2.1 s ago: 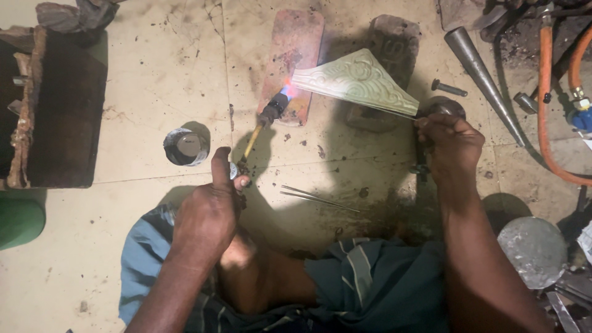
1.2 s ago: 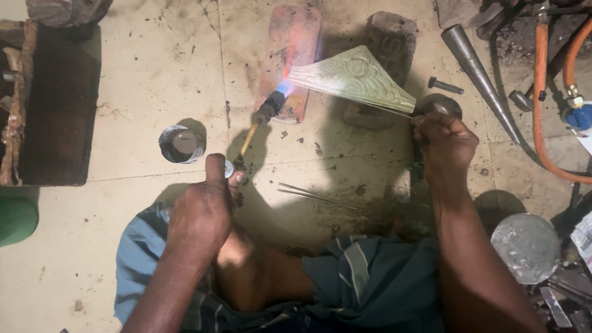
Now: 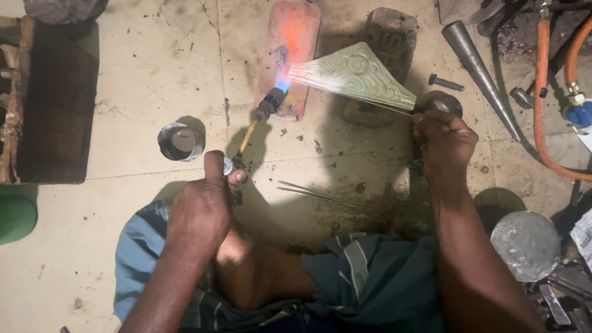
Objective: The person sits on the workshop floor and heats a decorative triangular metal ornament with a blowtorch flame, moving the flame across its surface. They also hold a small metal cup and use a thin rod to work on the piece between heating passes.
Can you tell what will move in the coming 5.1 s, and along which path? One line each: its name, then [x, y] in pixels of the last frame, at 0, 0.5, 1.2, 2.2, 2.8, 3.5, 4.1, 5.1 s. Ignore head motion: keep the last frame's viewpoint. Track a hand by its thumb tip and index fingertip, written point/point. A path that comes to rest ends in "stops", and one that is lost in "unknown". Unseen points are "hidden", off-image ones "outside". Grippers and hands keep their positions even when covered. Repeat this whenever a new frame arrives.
gas blowtorch with brass neck: [242, 149] [243, 149] [246, 155] [243, 155] [242, 154] [241, 154] [226, 151] [236, 153]
left hand: [234, 177]/[220, 168] [236, 178]/[222, 165] [241, 179]/[224, 176] [241, 181]/[219, 174] [241, 180]/[218, 174] [238, 179]/[215, 175] [225, 179]/[201, 174] [234, 180]/[208, 170]

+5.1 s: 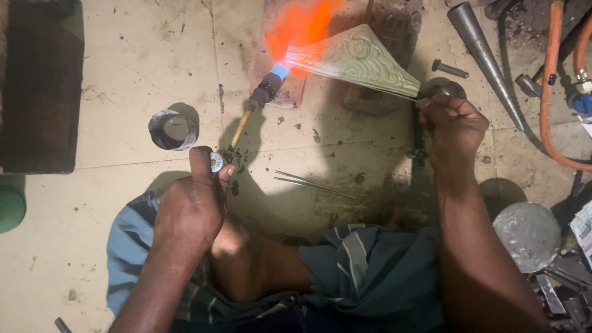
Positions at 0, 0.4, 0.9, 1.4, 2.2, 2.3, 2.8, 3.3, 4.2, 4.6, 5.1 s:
gas blowtorch with brass neck: [234, 142] [232, 142] [229, 143] [221, 145] [232, 143] [231, 142] [221, 144] stops
left hand: [232, 171]/[205, 160] [231, 171]/[205, 161] [227, 174]/[201, 160] [218, 173]/[198, 160] [226, 170]/[204, 160] [225, 171]/[204, 159] [216, 173]/[199, 159] [215, 173]/[197, 161] stops

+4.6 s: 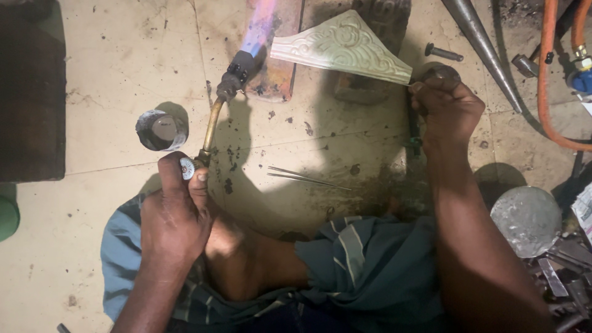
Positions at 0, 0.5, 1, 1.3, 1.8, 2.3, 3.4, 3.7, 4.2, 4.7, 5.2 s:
gas blowtorch with brass neck: [207, 143] [209, 143] [217, 125] [233, 115] [212, 119] [149, 171] [119, 175] [120, 175] [122, 175] [119, 177] [116, 176]
triangular embossed metal ornament: [346, 43] [346, 43] [346, 43] [346, 43] [346, 43] [346, 43] [339, 48] [340, 49] [343, 48] [324, 57] [319, 62]
long metal tweezers: [308, 179] [308, 179] [308, 179] [308, 179] [308, 179] [308, 179] [329, 107] [329, 108] [334, 101] [314, 102] [308, 113]
left hand: [204, 171]/[182, 158] [204, 171]/[184, 160] [214, 151]/[190, 141] [228, 138]/[209, 128] [207, 145]/[184, 129] [138, 205]/[125, 184] [103, 203]/[138, 210] [105, 204]/[139, 210] [108, 203]/[140, 210] [103, 203]/[137, 211] [101, 204]/[136, 213]
right hand: [416, 89]/[428, 80] [419, 86]/[428, 80] [419, 89]/[428, 81] [421, 90]/[426, 84] [421, 89]/[427, 84] [435, 103]/[439, 98] [332, 129]/[331, 120] [330, 126]/[332, 116] [335, 122]/[338, 113] [325, 125]/[322, 118] [315, 140]/[313, 139]

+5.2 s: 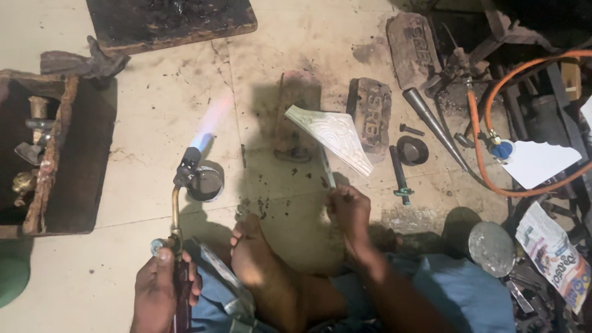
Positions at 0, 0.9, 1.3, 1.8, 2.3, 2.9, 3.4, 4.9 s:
gas blowtorch with brass neck: [176, 224] [302, 175] [300, 179] [299, 177] [296, 177] [260, 187] [264, 200] [263, 201]
triangular embossed metal ornament: [333, 134] [333, 137] [330, 134] [330, 134] [330, 134] [330, 134] [330, 134] [344, 128]
long metal tweezers: [328, 170] [384, 177] [386, 174] [387, 170] [394, 168] [390, 169] [344, 192] [381, 153]
left hand: [165, 249]/[186, 260] [308, 194]/[298, 211] [306, 197]/[296, 215] [304, 194]/[295, 213] [303, 194]/[293, 212] [262, 207]/[267, 228] [267, 226]/[268, 244] [266, 225]/[268, 245]
right hand: [333, 192]/[330, 191] [371, 191]/[370, 194] [372, 186]/[368, 191] [372, 183]/[369, 188] [378, 177]/[374, 181] [374, 179]/[372, 182] [343, 206]/[340, 196] [389, 162]/[383, 160]

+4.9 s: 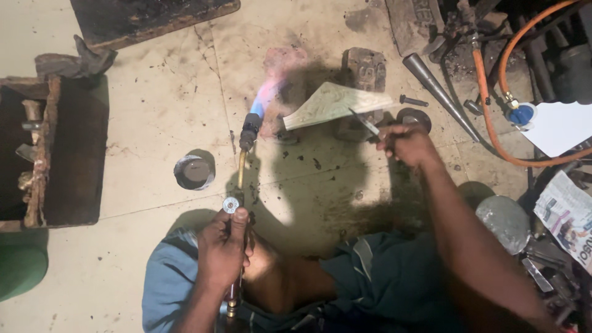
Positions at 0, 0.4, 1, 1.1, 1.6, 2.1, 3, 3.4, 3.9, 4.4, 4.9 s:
long metal tweezers: [371, 127] [386, 125] [362, 134] [363, 134] [362, 132] [363, 131] [373, 135] [372, 135] [372, 130] [378, 134] [336, 197]
right hand: [384, 136]/[378, 134] [396, 133]/[395, 121] [375, 155]/[372, 140] [375, 156]/[372, 140] [375, 152]/[372, 137] [377, 150]/[372, 138] [379, 151]/[376, 146] [378, 149]/[375, 146] [381, 143]/[378, 140] [384, 147]/[382, 143] [352, 206]/[351, 202]

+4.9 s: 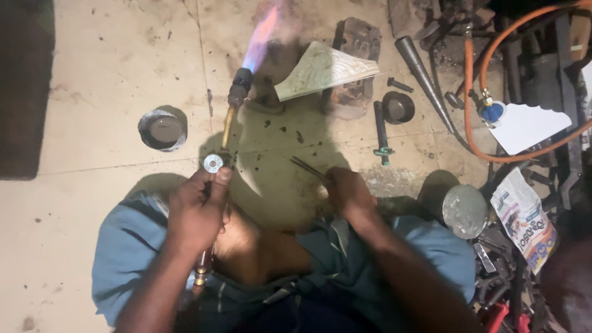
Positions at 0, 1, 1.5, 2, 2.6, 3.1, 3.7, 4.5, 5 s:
long metal tweezers: [314, 172] [325, 120] [326, 120] [326, 119] [320, 118] [316, 119] [322, 124] stops
left hand: [227, 171]/[230, 187] [225, 169]/[229, 199] [226, 168]/[227, 200] [225, 169]/[226, 198] [225, 169]/[226, 197] [225, 169]/[228, 192] [227, 167]/[228, 195] [226, 169]/[227, 200] [224, 169]/[225, 204]
right hand: [329, 183]/[329, 179] [329, 134]/[326, 129] [330, 137]/[327, 132] [330, 134]/[326, 131] [327, 136]/[323, 131] [322, 139]/[317, 136] [328, 139]/[325, 134] stops

